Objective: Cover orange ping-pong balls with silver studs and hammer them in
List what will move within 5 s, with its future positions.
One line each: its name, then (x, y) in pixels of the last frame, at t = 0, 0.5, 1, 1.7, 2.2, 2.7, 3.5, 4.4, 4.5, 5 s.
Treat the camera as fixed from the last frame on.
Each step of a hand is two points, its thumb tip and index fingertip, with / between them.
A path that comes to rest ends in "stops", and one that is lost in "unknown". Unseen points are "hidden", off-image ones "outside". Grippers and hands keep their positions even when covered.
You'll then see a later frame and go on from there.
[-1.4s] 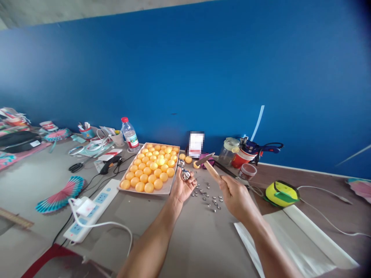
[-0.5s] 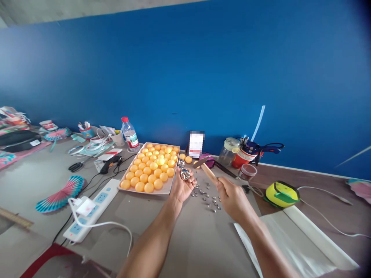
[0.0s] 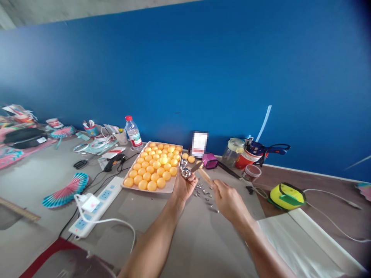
wooden-handled hammer: (210, 181) (212, 179) (207, 184) (206, 184) (220, 178) (236, 193) (242, 199) stops
silver stud-covered ball: (186, 173) (186, 172) (187, 172) (189, 172) (191, 172) (192, 173) (199, 177) (198, 175) (196, 177) (196, 174)
left hand: (180, 166)/(188, 171) (179, 166)/(187, 171) (185, 167)/(187, 174) (184, 167)/(189, 175) (186, 168)/(191, 168) (189, 170)/(192, 167) (194, 170)/(202, 174) (196, 173)/(200, 172) (194, 172)/(198, 172) (192, 169)/(197, 170)
right hand: (214, 186)/(214, 192) (217, 185)/(215, 190) (213, 188)/(212, 194) (214, 187)/(213, 193) (224, 181)/(223, 185) (225, 185)/(228, 186) (208, 187)/(204, 174) (209, 190)/(199, 178) stops

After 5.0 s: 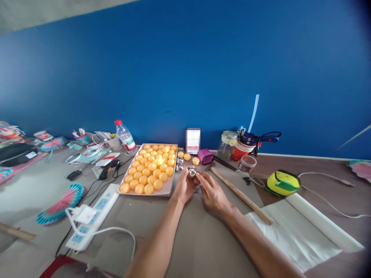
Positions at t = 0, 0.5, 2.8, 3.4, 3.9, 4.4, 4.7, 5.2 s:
left hand: (187, 167)/(193, 168) (193, 171)/(192, 167) (193, 176)/(191, 167) (194, 175)/(192, 166) (193, 176)/(188, 165) (194, 177)/(193, 169) (189, 179)/(193, 171) (187, 177)/(192, 170)

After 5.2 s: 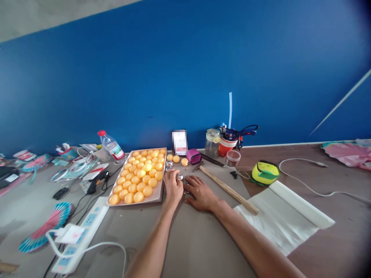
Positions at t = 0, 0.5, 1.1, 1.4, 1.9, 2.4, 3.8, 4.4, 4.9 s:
pile of silver studs: (187, 192) (188, 185) (187, 187) (187, 187) (187, 187) (187, 187) (195, 190) stops
left hand: (177, 180)/(180, 172) (178, 177)/(181, 171) (166, 168)/(170, 166) (157, 171)/(162, 167) (152, 175)/(158, 174) (152, 172)/(158, 168) (187, 184)/(193, 184) (191, 189)/(195, 181) (196, 194)/(200, 184)
right hand: (187, 201)/(181, 186) (191, 188)/(189, 191) (192, 189)/(190, 193) (192, 189)/(190, 193) (191, 188)/(189, 192) (191, 188)/(189, 191) (195, 182)/(191, 183) (196, 180)/(193, 181) (193, 180)/(190, 176)

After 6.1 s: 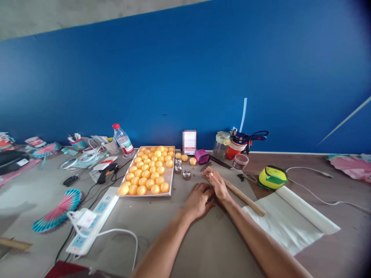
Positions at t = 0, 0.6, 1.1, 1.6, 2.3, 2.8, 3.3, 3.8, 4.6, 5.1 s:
orange ping-pong ball: (192, 161) (192, 161) (192, 161) (192, 161) (192, 161) (192, 161) (190, 160) (197, 160) (193, 175) (194, 178)
left hand: (216, 206)/(218, 192) (215, 202)/(218, 206) (202, 189)/(209, 188) (197, 185)/(201, 182) (196, 183)/(200, 182) (196, 183)/(200, 183) (196, 183)/(200, 182) (196, 181)/(199, 182) (198, 181)/(194, 170) (198, 180)/(196, 171)

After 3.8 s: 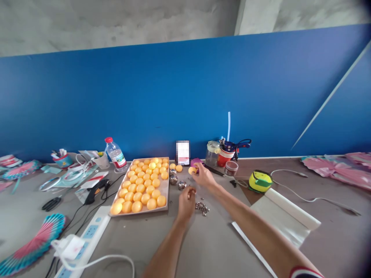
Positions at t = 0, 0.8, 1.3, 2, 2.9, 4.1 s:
orange ping-pong ball: (192, 171) (190, 186) (191, 188) (193, 187) (196, 188) (198, 193)
left hand: (193, 192)/(196, 192) (195, 192)/(190, 181) (195, 190)/(192, 182) (193, 188)/(191, 182) (197, 191)/(193, 183) (201, 195)/(199, 186)
right hand: (195, 173)/(194, 168) (207, 198)/(202, 195) (209, 198)/(202, 199) (207, 187)/(208, 188) (205, 190)/(205, 190) (202, 194)/(204, 193)

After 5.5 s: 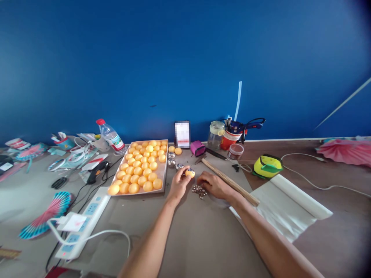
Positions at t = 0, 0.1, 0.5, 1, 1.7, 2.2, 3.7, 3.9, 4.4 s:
right hand: (204, 184)/(198, 185) (203, 186)/(197, 187) (204, 176)/(203, 178) (202, 175)/(200, 174) (204, 178)/(199, 179) (203, 175)/(199, 175) (199, 176)/(201, 178) stops

